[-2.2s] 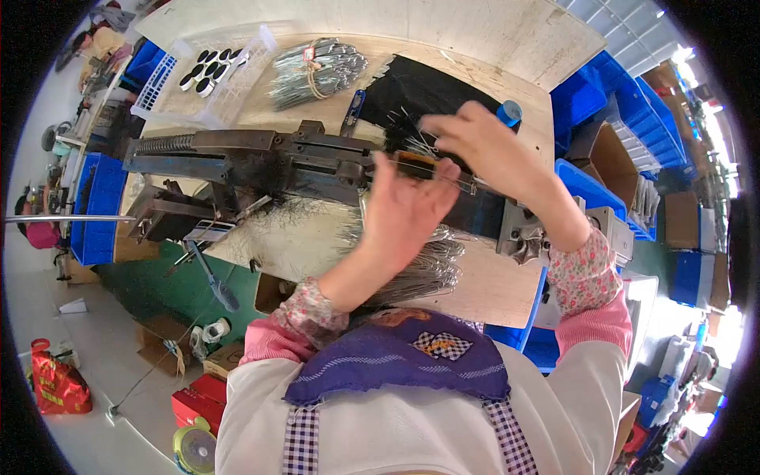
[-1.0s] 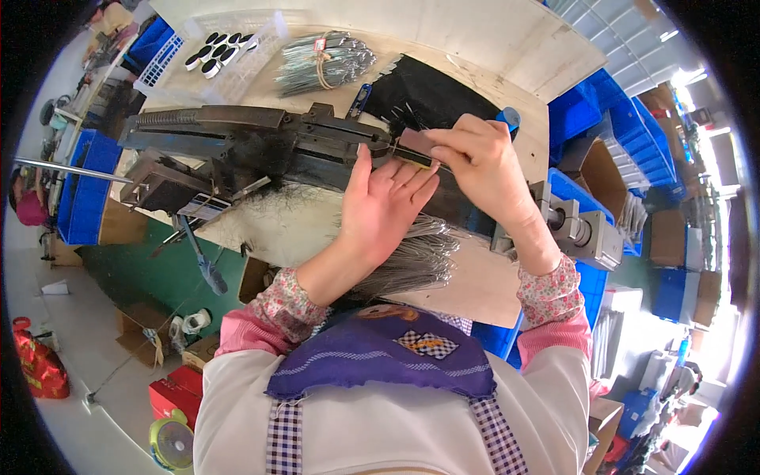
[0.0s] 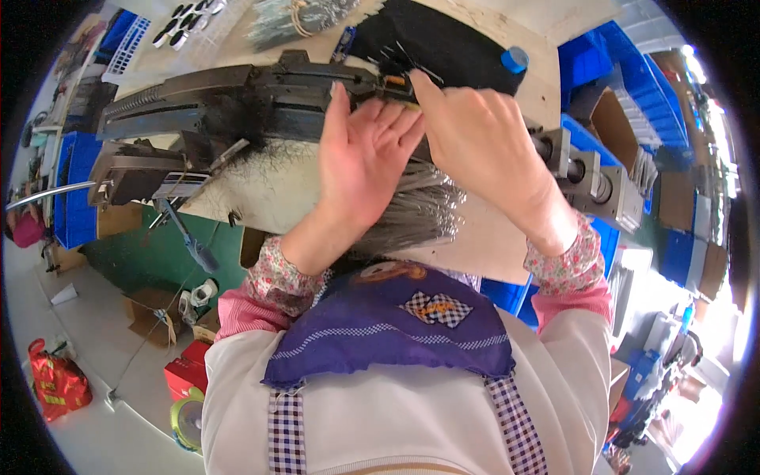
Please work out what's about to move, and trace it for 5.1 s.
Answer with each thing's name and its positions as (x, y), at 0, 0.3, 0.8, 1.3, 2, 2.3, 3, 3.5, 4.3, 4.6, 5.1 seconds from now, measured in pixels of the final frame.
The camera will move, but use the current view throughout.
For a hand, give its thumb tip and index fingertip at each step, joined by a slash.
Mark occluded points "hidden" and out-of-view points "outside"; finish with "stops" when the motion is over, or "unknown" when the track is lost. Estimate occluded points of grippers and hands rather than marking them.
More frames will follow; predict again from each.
small yellow bristle holder: (397, 90) (397, 96) (418, 146) (418, 146) (418, 146) (418, 146) (418, 146) (418, 146) (413, 140) (411, 138) (477, 154)
flat gray metal plate: (426, 147) (429, 176) (433, 216) (587, 201) (476, 119) (456, 111) (493, 117) (409, 92) (404, 143) (427, 127) (474, 97)
silver clamp lever: (372, 153) (372, 153) (372, 153) (372, 153) (372, 153) (372, 153) (372, 153) (282, 134) (358, 157) stops
blue-handled lever: (199, 253) (199, 253) (199, 253) (168, 266) (194, 264) (194, 264) (194, 264) (194, 264) (194, 264) (194, 251) (203, 252)
looped metal brush wire: hidden hidden hidden (512, 194) (403, 132) (312, 97) (466, 124) hidden hidden (441, 105) (441, 105)
left hand: (338, 85)/(378, 121) (359, 83)/(406, 94) (364, 194)/(373, 154) (176, 261)/(141, 264) (393, 171)/(407, 180) (350, 128)/(355, 149) (453, 135)/(445, 135) (335, 122)/(356, 136) (299, 187)/(279, 164) (181, 246)/(174, 238) (232, 152)/(252, 156)
right hand: (437, 116)/(436, 98) (456, 130)/(446, 110) (449, 219)/(443, 205) (560, 186)/(557, 180) (485, 118)/(476, 102) (467, 114)/(453, 98) (479, 126)/(485, 110) (402, 94)/(405, 78) (412, 136)/(407, 123) (425, 134)/(429, 124) (472, 133)/(486, 135)

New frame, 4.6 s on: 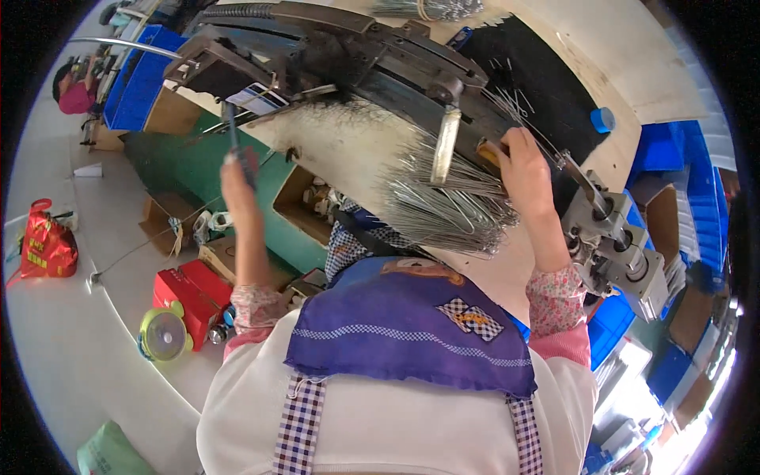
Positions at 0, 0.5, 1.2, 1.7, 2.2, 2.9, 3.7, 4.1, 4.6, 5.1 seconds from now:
small yellow bristle holder: (489, 152) (548, 188) (595, 133) (512, 114) (500, 117) (502, 113) (502, 112) (499, 106) (504, 129) (502, 153)
flat gray metal plate: (513, 145) (562, 137) (622, 132) (541, 101) (568, 96) (514, 107) (514, 105) (528, 149) (539, 201) (545, 249)
left hand: (233, 157)/(228, 148) (320, 93)/(337, 105) (514, 120)/(518, 145) (506, 118)/(513, 143) (463, 82)/(524, 127) (456, 82)/(513, 110) (448, 77)/(508, 108) (449, 74)/(482, 119) (484, 112)/(503, 121) (327, 158)/(305, 121)
right hand: (502, 154)/(509, 146) (550, 167)/(561, 175) (598, 128)/(598, 121) (529, 120)/(520, 110) (561, 114)/(560, 93) (531, 122)/(527, 111) (531, 116)/(527, 107) (528, 140)/(535, 130) (513, 215)/(515, 195) (542, 246)/(542, 234)

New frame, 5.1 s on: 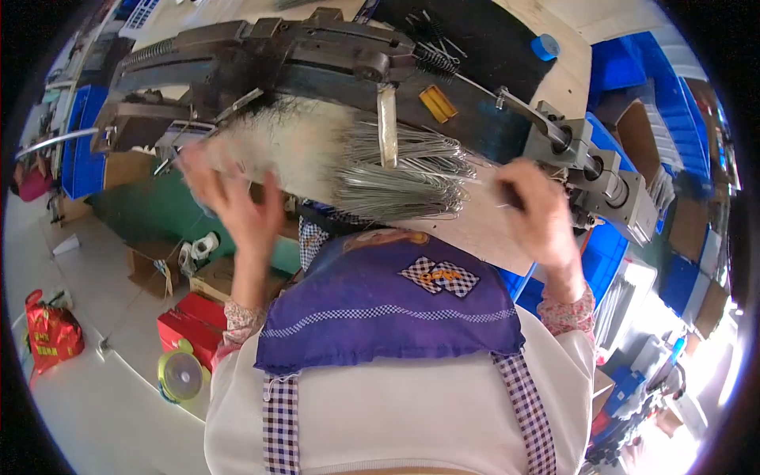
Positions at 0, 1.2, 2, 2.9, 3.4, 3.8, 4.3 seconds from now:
small yellow bristle holder: (438, 103) (438, 103) (438, 103) (438, 103) (432, 105) (466, 161) (529, 78)
flat gray metal plate: (508, 195) hidden hidden (420, 56) hidden hidden hidden
silver clamp lever: (387, 125) (387, 125) (387, 125) (296, 84) (367, 113) stops
looped metal brush wire: (473, 177) (419, 96) (492, 119) (471, 90) (458, 76) stops
left hand: (259, 169)/(223, 143) (415, 134)/(425, 156) (471, 130)/(453, 130) (297, 54)/(342, 78) (239, 117)/(265, 130) (246, 119)/(263, 127) (438, 66)/(448, 89)
right hand: (504, 192)/(499, 179) (498, 97)/(485, 75) (487, 63)/(490, 48) (405, 60)/(414, 49) (438, 116)/(440, 95) (473, 141)/(484, 138) (545, 75)/(543, 61)

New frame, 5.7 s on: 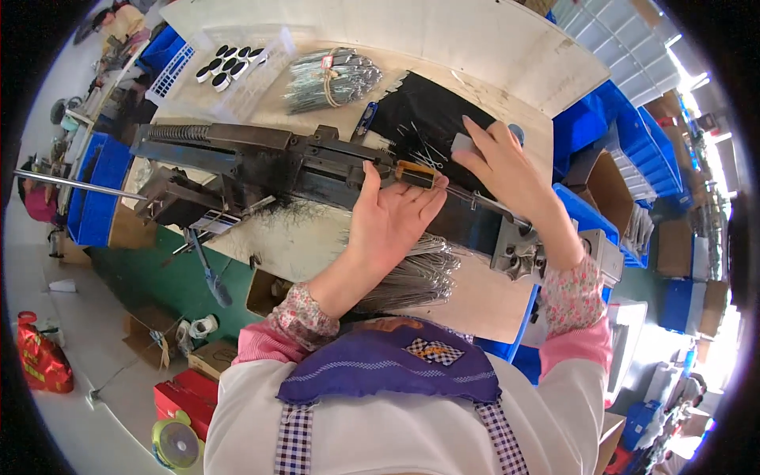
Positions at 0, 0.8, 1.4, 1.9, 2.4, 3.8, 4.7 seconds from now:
small yellow bristle holder: (416, 175) (413, 173) (411, 180) (412, 178) (406, 222) stops
flat gray metal plate: (463, 145) (424, 167) (413, 166) (425, 234) (431, 283) (445, 198) (440, 184)
left hand: (366, 161)/(429, 169) (364, 164)/(421, 167) (357, 169)/(418, 170) (362, 156)/(413, 171) (376, 265)/(386, 230) (381, 219)/(401, 238) (406, 183)/(413, 175)
right hand: (466, 165)/(455, 141) (446, 174)/(441, 167) (433, 168)/(432, 157) (440, 187)/(442, 179) (449, 283)/(444, 275) (460, 202)/(449, 184) (445, 189)/(439, 177)

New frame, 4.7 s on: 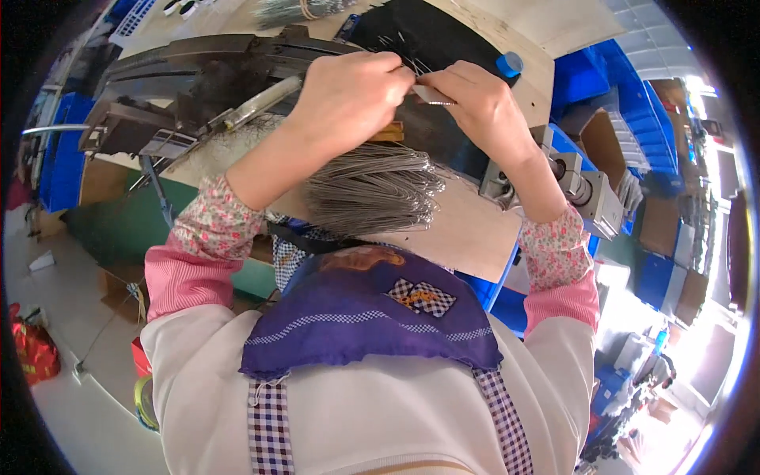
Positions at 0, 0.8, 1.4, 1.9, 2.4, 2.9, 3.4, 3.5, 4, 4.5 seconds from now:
small yellow bristle holder: (389, 132) (389, 132) (414, 157) (506, 97) (452, 73) (422, 85) (392, 78) (393, 79) (399, 80) (401, 75)
flat gray metal plate: (432, 95) (373, 75) (468, 81) (543, 100) (494, 74) (445, 56) (411, 81) (411, 80) (409, 75) (412, 58)
silver clamp lever: (264, 102) (340, 128) (350, 133) stops
left hand: (392, 90)/(400, 84) (365, 133)/(352, 129) (219, 132)/(234, 136) (419, 94)/(424, 113) (420, 91)/(428, 113) (399, 82)/(416, 108) (344, 66)/(416, 79) (343, 74)/(411, 82) (342, 71)/(406, 77) (336, 69)/(401, 75)
right hand: (437, 101)/(431, 86) (381, 77)/(384, 70) (427, 148)/(440, 144) (515, 96)/(511, 80) (462, 71)/(453, 57) (431, 78)/(421, 72) (447, 94)/(431, 69) (429, 97)/(413, 79) (433, 86)/(424, 75) (431, 69)/(425, 59)

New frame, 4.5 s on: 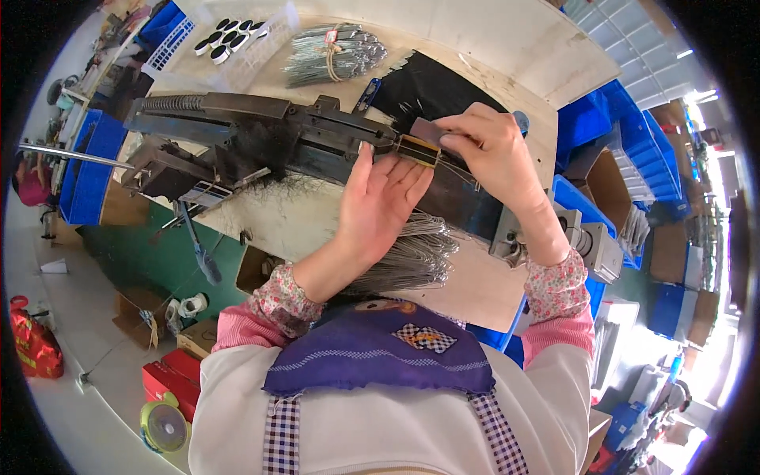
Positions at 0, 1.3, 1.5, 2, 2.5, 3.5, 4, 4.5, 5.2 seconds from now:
small yellow bristle holder: (418, 150) (418, 167) (430, 192) (429, 200) (429, 200) (429, 200) (429, 200) (429, 200) (435, 187)
flat gray metal plate: (427, 132) (428, 255) (427, 269) (493, 278) (590, 290) (498, 201) (459, 171) (410, 146) hidden
silver clamp lever: (375, 206) (375, 206) (375, 206) (375, 206) (375, 206) (375, 206) (375, 206) (303, 174) (380, 195)
blue-handled lever: (208, 265) (208, 265) (208, 265) (159, 275) (213, 264) stops
looped metal brush wire: (449, 165) (449, 165) (449, 165) (449, 165) (449, 165) (436, 146) hidden hidden hidden
looped metal brush wire: hidden hidden hidden (424, 245) (527, 242) (465, 175) (441, 153) (445, 154) (452, 156)
left hand: (361, 142)/(418, 146) (404, 169)/(422, 169) (423, 205)/(431, 195) (172, 268)/(138, 261) (453, 294)/(470, 228) (316, 223)/(333, 219) (425, 172)/(423, 168) (334, 157)/(378, 175) (244, 178)/(264, 187)
right hand: (445, 143)/(439, 133) (453, 221)/(450, 203) (442, 271)/(439, 264) (457, 270)/(460, 258) (564, 250)/(566, 246) (464, 162)/(462, 154) (454, 175)/(457, 163) (399, 153)/(410, 144) (435, 178)/(449, 176)

